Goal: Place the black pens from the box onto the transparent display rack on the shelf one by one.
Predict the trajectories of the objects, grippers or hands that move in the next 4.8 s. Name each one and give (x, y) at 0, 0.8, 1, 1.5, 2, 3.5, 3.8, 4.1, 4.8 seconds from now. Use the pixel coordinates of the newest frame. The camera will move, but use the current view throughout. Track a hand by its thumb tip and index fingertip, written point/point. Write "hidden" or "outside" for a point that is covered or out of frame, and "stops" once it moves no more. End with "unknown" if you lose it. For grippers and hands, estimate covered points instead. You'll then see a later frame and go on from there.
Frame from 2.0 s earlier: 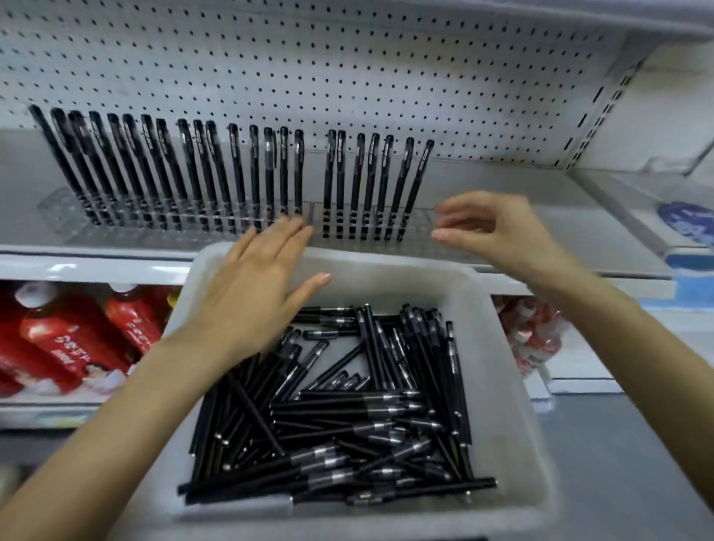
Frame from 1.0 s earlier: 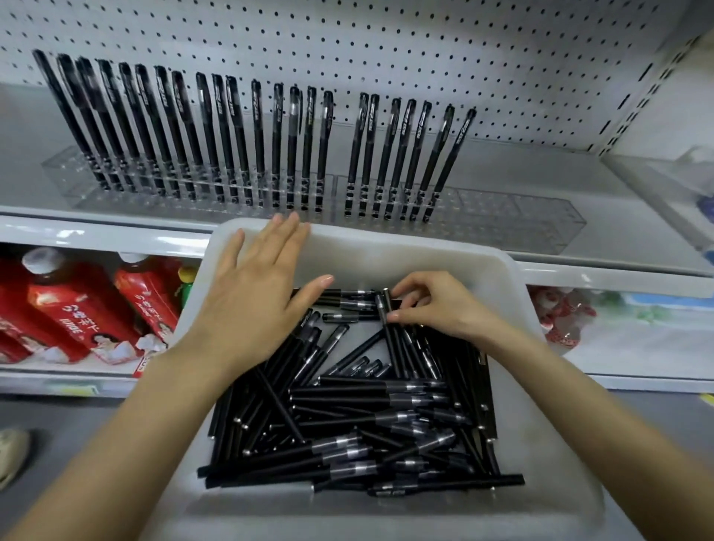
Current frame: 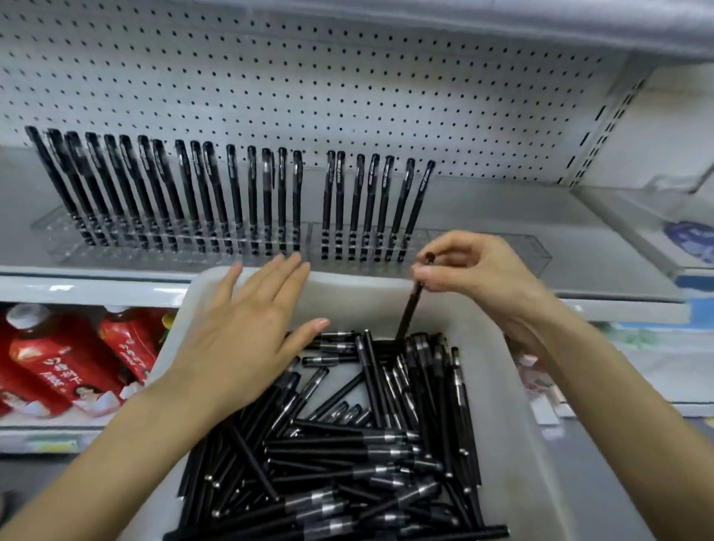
black pen: (413, 303) (462, 176) (444, 193) (427, 211) stops
black pen: hidden hidden hidden hidden hidden (376, 327) (400, 283) (473, 193) (471, 170)
left hand: (328, 316)/(310, 253) (380, 294)/(352, 254) (381, 298)/(352, 254) (380, 297)/(354, 253) (364, 301)/(341, 234) (367, 314)/(371, 288) (408, 300)/(422, 290) (426, 260)/(412, 242) (392, 286)/(360, 261)
right hand: (413, 279)/(419, 262) (475, 141)/(493, 123) (449, 163)/(461, 144) (423, 198)/(434, 181) (415, 282)/(421, 270) (378, 274)/(373, 260) (406, 237)/(401, 219) (502, 150)/(503, 130) (486, 138)/(491, 124)

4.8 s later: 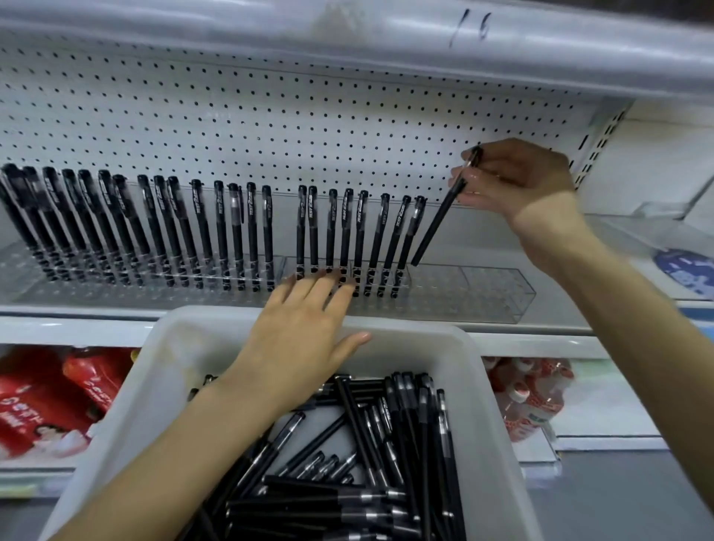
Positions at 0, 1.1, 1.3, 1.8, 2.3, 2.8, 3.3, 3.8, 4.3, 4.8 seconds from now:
black pen: (446, 206) (421, 246) stops
black pen: hidden hidden hidden hidden hidden (428, 446) (418, 395) (471, 213) (437, 248) (434, 248)
left hand: (365, 327)/(335, 298) (360, 329)/(346, 275) (304, 347)/(292, 295) (285, 361)/(274, 309) (274, 367)/(260, 314) (278, 367)/(259, 316) (325, 359)/(309, 303) (363, 318)/(336, 294) (360, 327)/(329, 297) (352, 329)/(334, 277)
right hand: (461, 174)/(466, 160) (439, 255)/(444, 229) (388, 358)/(385, 332) (402, 423)/(432, 380) (378, 411)/(395, 376) (377, 393)/(381, 384) (399, 358)/(400, 333) (471, 179)/(505, 160) (423, 227)/(445, 203) (492, 229)/(511, 221)

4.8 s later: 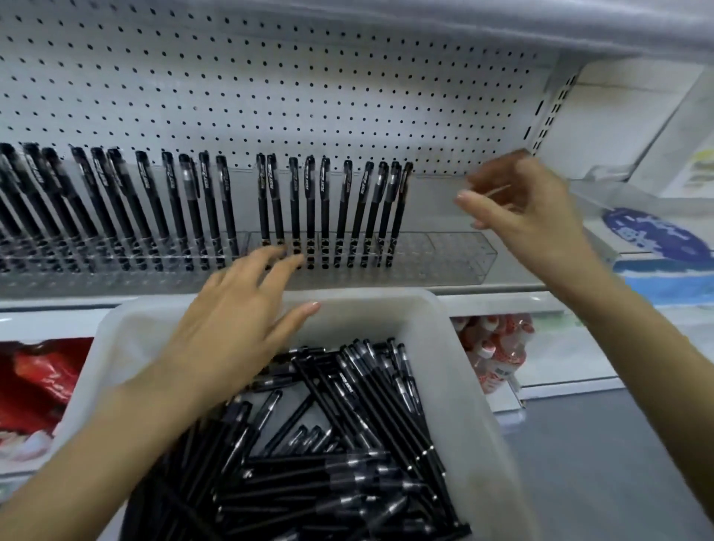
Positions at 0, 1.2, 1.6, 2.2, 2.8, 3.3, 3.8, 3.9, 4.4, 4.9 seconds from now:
black pen: hidden (379, 395) (376, 340) (454, 167) (416, 214) stops
black pen: hidden hidden hidden hidden hidden hidden hidden hidden (399, 407) (404, 307)
left hand: (321, 297)/(301, 249) (290, 319)/(270, 282) (307, 303)/(288, 248) (334, 283)/(311, 262) (329, 288)/(305, 271) (336, 292)/(319, 246) (280, 319)/(267, 287) (280, 320)/(266, 289) (283, 323)/(268, 287) (321, 304)/(303, 241)
right hand: (452, 190)/(471, 182) (340, 375)/(357, 370) (378, 309)/(379, 306) (464, 141)/(482, 120) (412, 199)/(426, 177) (438, 210)/(450, 189) (353, 383)/(364, 351) (345, 388)/(361, 359) (343, 394)/(366, 379) (395, 274)/(394, 261)

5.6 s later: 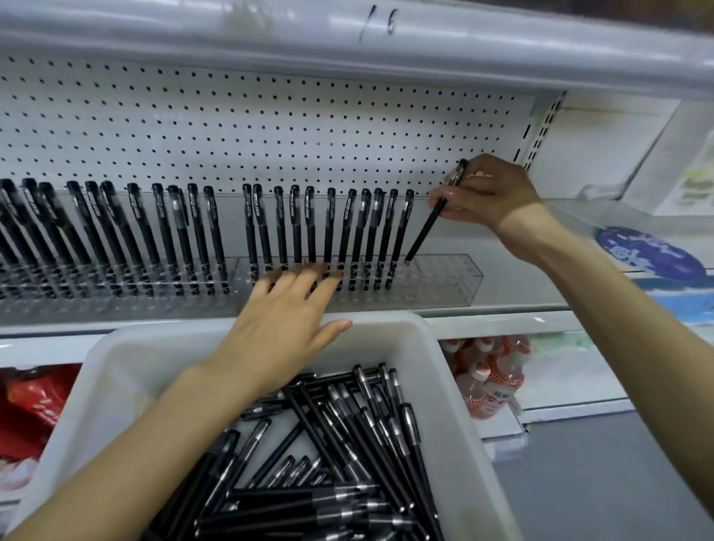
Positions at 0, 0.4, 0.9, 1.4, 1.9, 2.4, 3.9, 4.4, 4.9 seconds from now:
black pen: (435, 212) (414, 239) stops
black pen: hidden hidden hidden hidden hidden (364, 448) (455, 208) (427, 239) (427, 235)
left hand: (353, 317)/(338, 271) (346, 317)/(326, 287) (328, 329)/(309, 291) (245, 357)/(226, 312) (248, 361)/(230, 312) (252, 357)/(233, 312) (351, 321)/(319, 291) (342, 324)/(320, 283) (266, 360)/(248, 307)
right hand: (442, 191)/(455, 183) (414, 225)/(423, 215) (428, 247)/(434, 227) (334, 426)/(362, 379) (323, 421)/(342, 402) (322, 412)/(329, 400) (460, 189)/(470, 176) (425, 233)/(427, 214) (357, 407)/(372, 374)

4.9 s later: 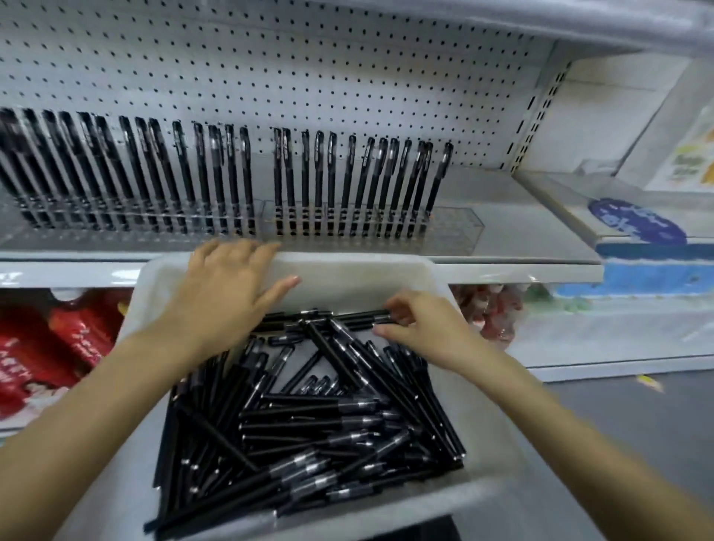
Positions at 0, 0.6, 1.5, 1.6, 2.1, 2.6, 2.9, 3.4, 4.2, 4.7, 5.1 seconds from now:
black pen: hidden (380, 357) (416, 218) (429, 209) (476, 154) (445, 187) stops
black pen: hidden hidden hidden hidden hidden hidden hidden hidden (375, 369) (410, 226) (494, 153)
left hand: (300, 275)/(277, 241) (278, 280)/(267, 239) (416, 239)/(422, 234) (427, 228)/(426, 221) (390, 237)/(356, 224) (388, 250)/(351, 234) (385, 232)/(358, 208) (313, 256)/(295, 246) (302, 263)/(286, 253) (342, 244)/(327, 214) (370, 240)/(345, 222)
right hand: (371, 329)/(383, 307) (342, 325)/(345, 331) (427, 177)/(424, 176) (441, 175)/(440, 171) (486, 136)/(495, 127) (449, 174)/(454, 165) (455, 181)/(456, 164) (347, 322)/(353, 308) (316, 353)/(341, 342) (418, 205)/(418, 197) (508, 137)/(508, 128)

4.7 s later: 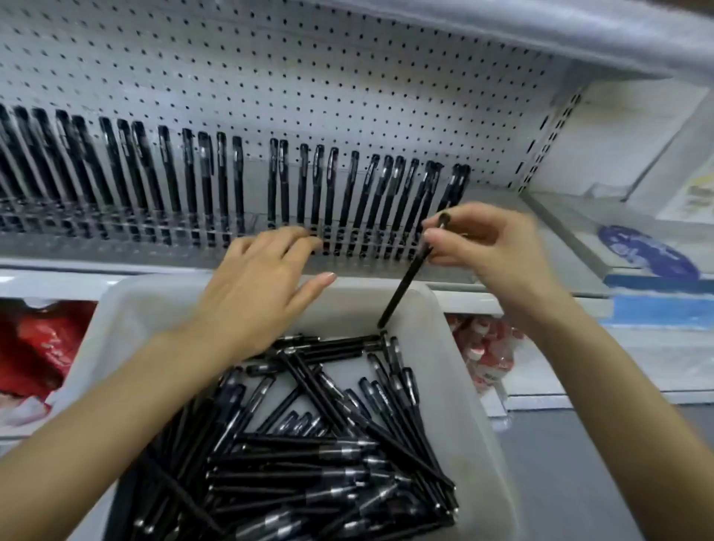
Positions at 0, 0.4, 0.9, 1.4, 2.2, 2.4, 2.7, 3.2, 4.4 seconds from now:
black pen: (413, 271) (505, 189) (490, 177) (494, 184) (470, 214) stops
black pen: hidden hidden hidden hidden hidden hidden hidden (398, 445) (509, 196)
left hand: (336, 271)/(322, 233) (367, 267)/(342, 241) (361, 273)/(334, 250) (363, 274)/(336, 248) (354, 280)/(335, 231) (326, 296)/(304, 255) (303, 302)/(285, 269) (307, 301)/(295, 266) (372, 268)/(345, 252)
right hand: (422, 235)/(423, 225) (523, 163)/(523, 153) (501, 148)/(506, 141) (508, 156)/(509, 148) (488, 205)/(495, 186) (436, 253)/(439, 232) (334, 396)/(351, 381) (343, 395)/(351, 397) (520, 165)/(541, 155)

